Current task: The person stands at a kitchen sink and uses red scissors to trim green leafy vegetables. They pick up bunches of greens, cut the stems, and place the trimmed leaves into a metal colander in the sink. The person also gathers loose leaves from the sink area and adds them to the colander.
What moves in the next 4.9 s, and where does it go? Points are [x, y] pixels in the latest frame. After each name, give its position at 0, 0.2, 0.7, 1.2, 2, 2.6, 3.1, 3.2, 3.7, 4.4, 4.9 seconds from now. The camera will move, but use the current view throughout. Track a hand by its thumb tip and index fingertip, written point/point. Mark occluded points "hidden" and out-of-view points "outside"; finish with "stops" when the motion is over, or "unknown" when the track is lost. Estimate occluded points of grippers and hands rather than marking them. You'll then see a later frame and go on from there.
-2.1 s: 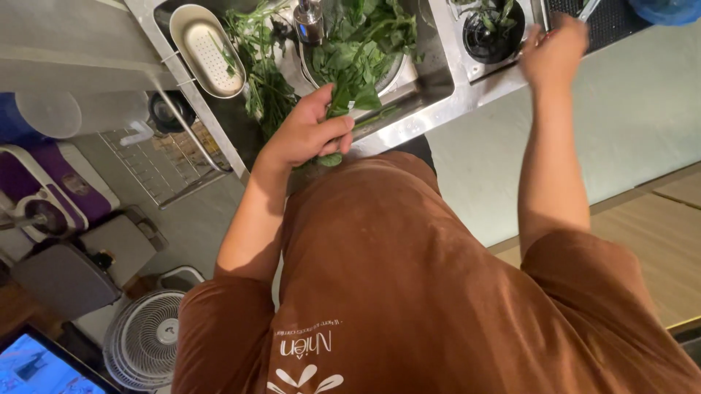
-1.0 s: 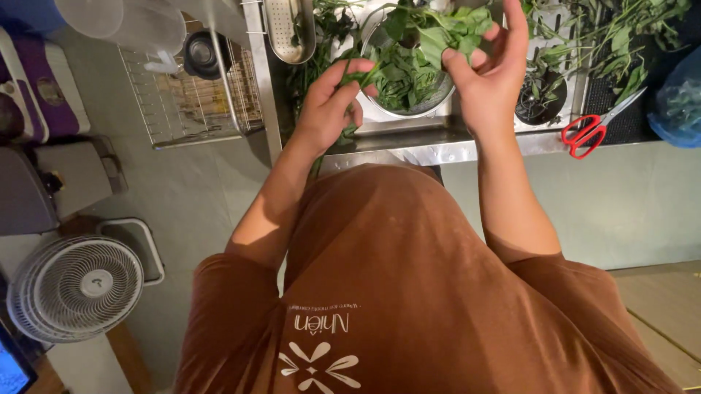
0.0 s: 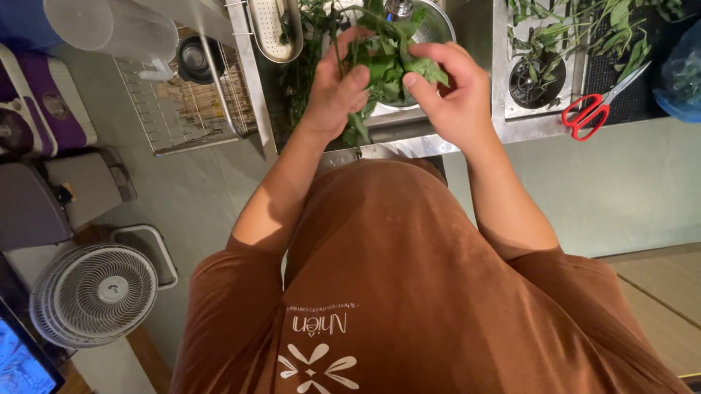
bunch of leafy greens: [386, 60] [400, 49] [417, 53] [424, 44] [404, 46] [352, 51] [450, 56] [461, 49] [447, 62] [443, 49] [431, 46]
left hand: [365, 73]/[368, 31] [402, 79]/[396, 37] [402, 49]/[412, 42] [418, 50]/[423, 42] [389, 63]/[384, 57] [322, 34]/[331, 34] [435, 37]/[440, 40] [444, 35]/[448, 39] [451, 33]/[457, 31] [446, 45]/[438, 36] [434, 74]/[424, 52]
right hand: [409, 78]/[414, 54] [414, 81]/[421, 73] [419, 97]/[427, 91] [428, 70]/[447, 58] [413, 77]/[414, 86] [401, 74]/[388, 48] [490, 65]/[499, 38] [491, 72]/[497, 50] [462, 79]/[473, 62] [448, 72]/[456, 66] [433, 80]/[441, 78]

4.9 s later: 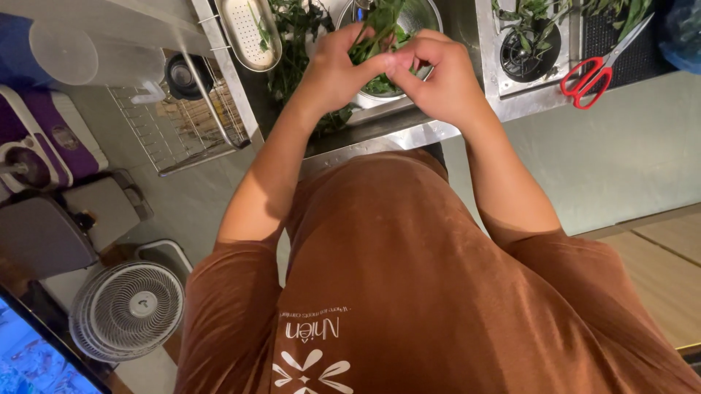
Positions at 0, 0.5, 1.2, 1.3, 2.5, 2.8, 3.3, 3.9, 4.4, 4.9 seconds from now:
bunch of leafy greens: [381, 31] [341, 61] [350, 36] [368, 35] [414, 22] [423, 5] [436, 44] [428, 32] [439, 39] [431, 46]
left hand: [390, 60]/[378, 36] [332, 89]/[320, 45] [355, 66]/[360, 42] [374, 64]/[380, 33] [388, 16]/[409, 25] [402, 66]/[421, 60] [391, 32]/[403, 41] [439, 57]/[422, 56] [411, 26]/[428, 26] [398, 33]/[403, 51]
right hand: [388, 67]/[397, 64] [377, 65]/[380, 68] [373, 73]/[372, 10] [392, 77]/[395, 10] [598, 42]/[614, 43] [581, 40]/[590, 35] [471, 65]/[466, 48] [500, 32]/[494, 9] [489, 47]/[473, 37] [491, 54]/[487, 35]

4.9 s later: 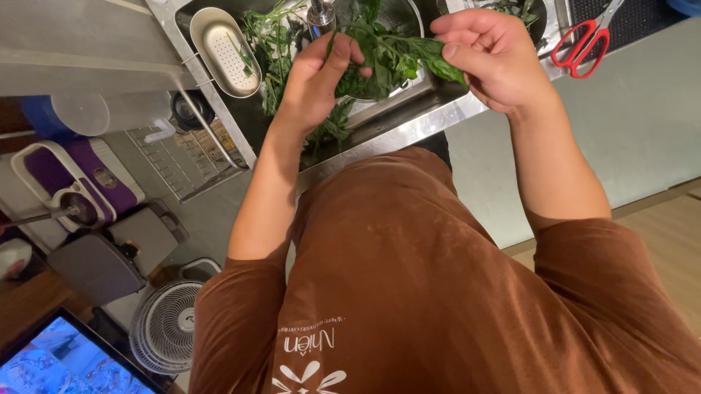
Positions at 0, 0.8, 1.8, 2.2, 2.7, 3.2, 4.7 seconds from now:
red-handled scissors: [595, 33] [595, 33] [612, 36] [469, 97] [417, 99] [408, 85] [429, 68]
bunch of leafy greens: [383, 53] [268, 67] hidden hidden hidden hidden hidden
bunch of long-stemmed greens: hidden [293, 116] [324, 99] [333, 101] [345, 102] [348, 103] [355, 104]
left hand: [344, 46]/[358, 60] [272, 103]/[259, 98] [326, 42]/[339, 56] [352, 25]/[364, 40] [365, 30]/[375, 47] [365, 35]/[374, 49] [374, 44]/[381, 58]
right hand: [446, 50]/[439, 32] [448, 15]/[442, 19] [598, 43]/[616, 46] [498, 98]/[467, 101] [440, 102]/[414, 112] [424, 88]/[404, 103] [457, 65]/[427, 76]

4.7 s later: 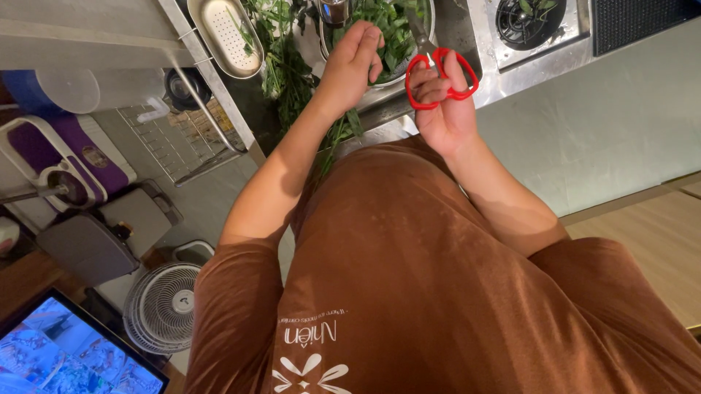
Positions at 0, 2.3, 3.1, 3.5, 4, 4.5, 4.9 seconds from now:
red-handled scissors: [430, 57] [408, 9] outside outside outside outside [445, 14]
bunch of long-stemmed greens: [353, 93] [320, 29] outside outside [367, 0] hidden hidden
right hand: [459, 54]/[428, 65] [370, 40]/[391, 12] outside [368, 3]/outside outside outside [429, 26]/[443, 10]

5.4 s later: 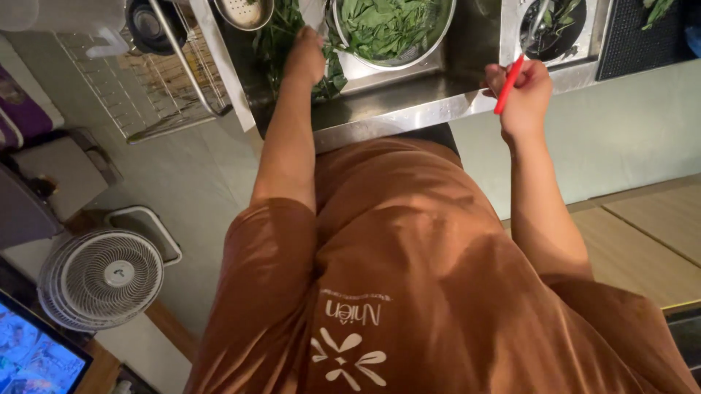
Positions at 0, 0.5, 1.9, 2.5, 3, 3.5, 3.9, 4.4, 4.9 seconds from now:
red-handled scissors: [517, 66] [567, 78] [659, 64] stops
single green leaf: hidden hidden outside [522, 31] [418, 35] hidden hidden hidden hidden
long leafy stem: hidden hidden hidden hidden hidden hidden outside outside [319, 114]
left hand: [312, 51]/[313, 31] [298, 58]/[290, 42] [620, 16]/outside [528, 27]/[526, 29] [425, 51]/[405, 39] outside outside [447, 10]/outside [248, 128]/[242, 113]
right hand: [492, 67]/[508, 72] [537, 83]/[551, 89] outside [620, 25]/[616, 25] outside unknown

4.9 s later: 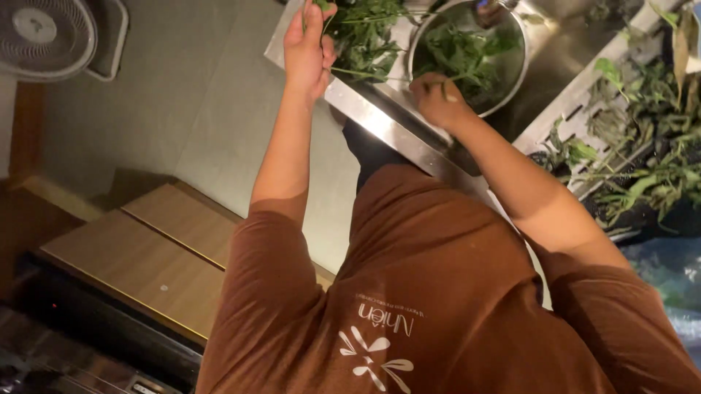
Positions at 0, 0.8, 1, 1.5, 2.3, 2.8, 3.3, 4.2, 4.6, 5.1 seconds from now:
long leafy stem: [378, 60] outside outside outside [453, 39] [377, 26] [388, 30] stops
clump of wilted leaf scraps: [567, 151] [567, 151] [567, 151] [567, 151] [567, 151] [567, 151] [567, 151] [566, 159] [601, 142] [640, 106]
left hand: [313, 12]/outside outside outside outside [438, 47]/[464, 37] [382, 55]/[395, 1] [491, 113]/[497, 83] [552, 144]/[560, 145] [575, 126]/[607, 119] [609, 43]/outside
right hand: [414, 92]/[408, 86] [457, 13]/outside [526, 14]/outside [557, 32]/[559, 24] [566, 114]/[591, 96] [591, 219]/[612, 221] [584, 224]/[622, 220] [619, 218]/[640, 216] [558, 189]/[564, 176] [641, 169]/[647, 171]

